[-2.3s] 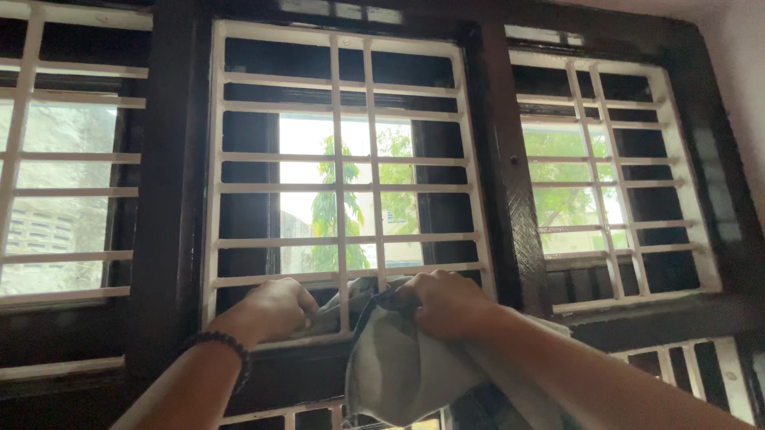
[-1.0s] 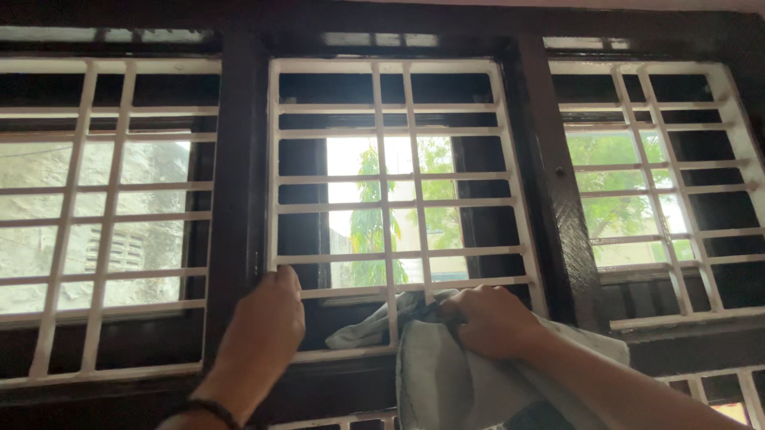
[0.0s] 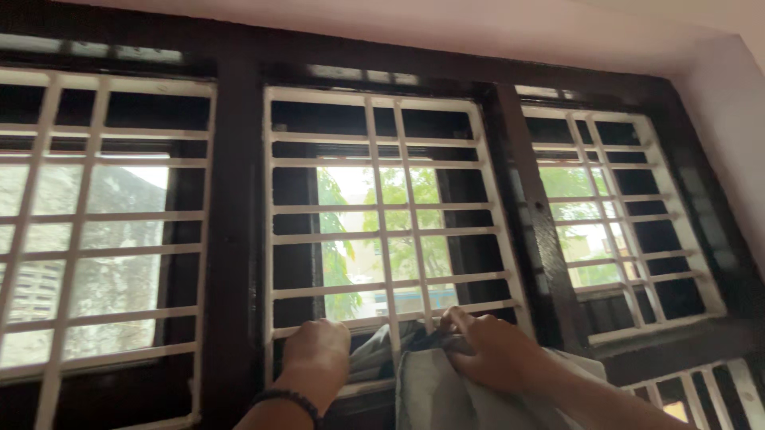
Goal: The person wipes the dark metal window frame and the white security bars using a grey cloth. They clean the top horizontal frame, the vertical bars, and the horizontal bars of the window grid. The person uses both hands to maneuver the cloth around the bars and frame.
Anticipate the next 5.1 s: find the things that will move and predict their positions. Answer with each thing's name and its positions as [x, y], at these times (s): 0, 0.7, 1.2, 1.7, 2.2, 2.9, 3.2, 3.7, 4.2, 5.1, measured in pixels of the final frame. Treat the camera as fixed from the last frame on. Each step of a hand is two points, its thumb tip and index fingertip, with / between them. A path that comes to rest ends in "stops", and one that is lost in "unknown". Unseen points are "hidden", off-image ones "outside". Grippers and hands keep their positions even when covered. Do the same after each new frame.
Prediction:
grey cloth: [442, 382] [452, 370] [458, 360] [480, 361] [450, 364] [478, 362] [437, 369] [493, 363] [533, 365] [452, 352]
left hand: [327, 366]/[332, 355] [357, 361]/[347, 355] [370, 362]/[373, 358] [387, 360]/[399, 355] [362, 363]/[370, 354] [382, 358]/[393, 353] [361, 367]/[365, 371] [382, 345]/[365, 362] [472, 370]/[453, 336] [342, 359]/[343, 362]
right hand: [456, 358]/[451, 327] [454, 336]/[458, 319] [481, 341]/[476, 318] [498, 338]/[493, 311] [476, 340]/[470, 317] [506, 334]/[495, 321] [468, 340]/[462, 332] [523, 335]/[508, 310] [583, 335]/[553, 307] [509, 328]/[483, 293]

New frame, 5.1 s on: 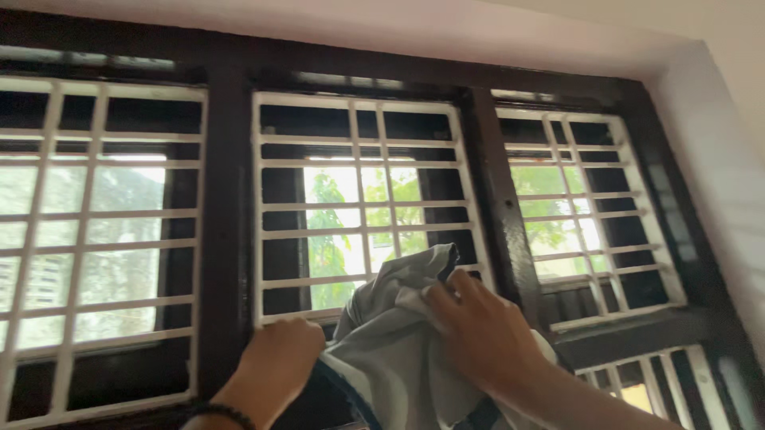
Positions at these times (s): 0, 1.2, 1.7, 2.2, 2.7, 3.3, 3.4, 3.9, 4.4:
grey cloth: [400, 344] [356, 376] [321, 365] [354, 362] [347, 356] [383, 359] [380, 357] [373, 352] [370, 320]
left hand: [304, 350]/[306, 353] [317, 359]/[315, 365] [284, 368]/[278, 368] [326, 370]/[322, 373] [318, 363]/[304, 366] [358, 376]/[353, 376] [356, 381]/[351, 385] [326, 341]/[326, 339] [367, 266]/[383, 275]
right hand: [448, 324]/[427, 292] [388, 370]/[372, 330] [348, 383]/[329, 347] [395, 379]/[368, 342] [380, 377]/[355, 336] [424, 384]/[398, 348] [425, 384]/[397, 345] [408, 375]/[404, 327] [367, 316]/[422, 254]

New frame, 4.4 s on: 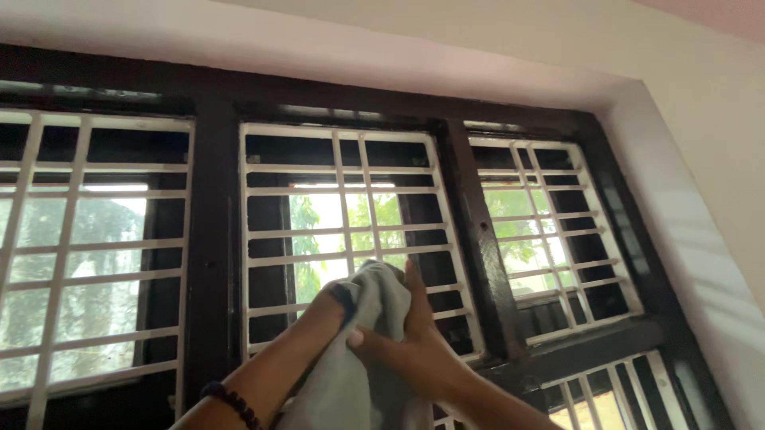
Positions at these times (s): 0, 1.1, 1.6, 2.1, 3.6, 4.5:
grey cloth: [361, 340] [356, 257] [351, 278] [358, 252] [479, 344] [489, 335]
left hand: [357, 287]/[373, 295] [280, 265]/[281, 252] [267, 260]/[273, 242] [267, 262]/[272, 243] [330, 318]/[324, 294] [352, 305]/[338, 321]
right hand: [358, 336]/[410, 273] [319, 278]/[321, 214] [343, 296]/[334, 252] [338, 246]/[349, 193] [426, 323]/[449, 311] [405, 315]/[420, 311]

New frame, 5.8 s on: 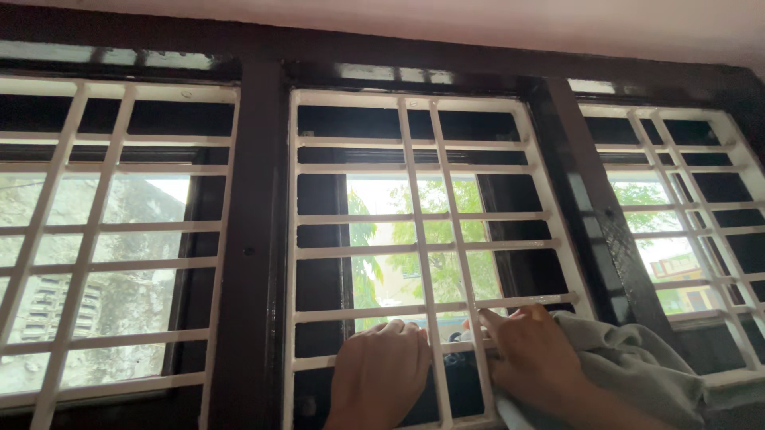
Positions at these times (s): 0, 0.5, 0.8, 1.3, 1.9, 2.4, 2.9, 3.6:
grey cloth: [604, 370] [612, 368] [599, 367] [597, 372] [594, 376] [586, 380] [592, 387] [589, 389]
left hand: [427, 332]/[408, 354] [424, 332]/[409, 357] [427, 333]/[411, 355] [418, 332]/[414, 339] [411, 334]/[407, 342] [409, 336]/[409, 349] [401, 320]/[392, 340] [405, 332]/[393, 353]
right hand: [478, 358]/[464, 316] [492, 363]/[492, 329] [470, 358]/[475, 327] [476, 364]/[474, 331] [467, 362]/[467, 329] [463, 366]/[461, 335] [465, 363]/[466, 330] [464, 360]/[459, 341]

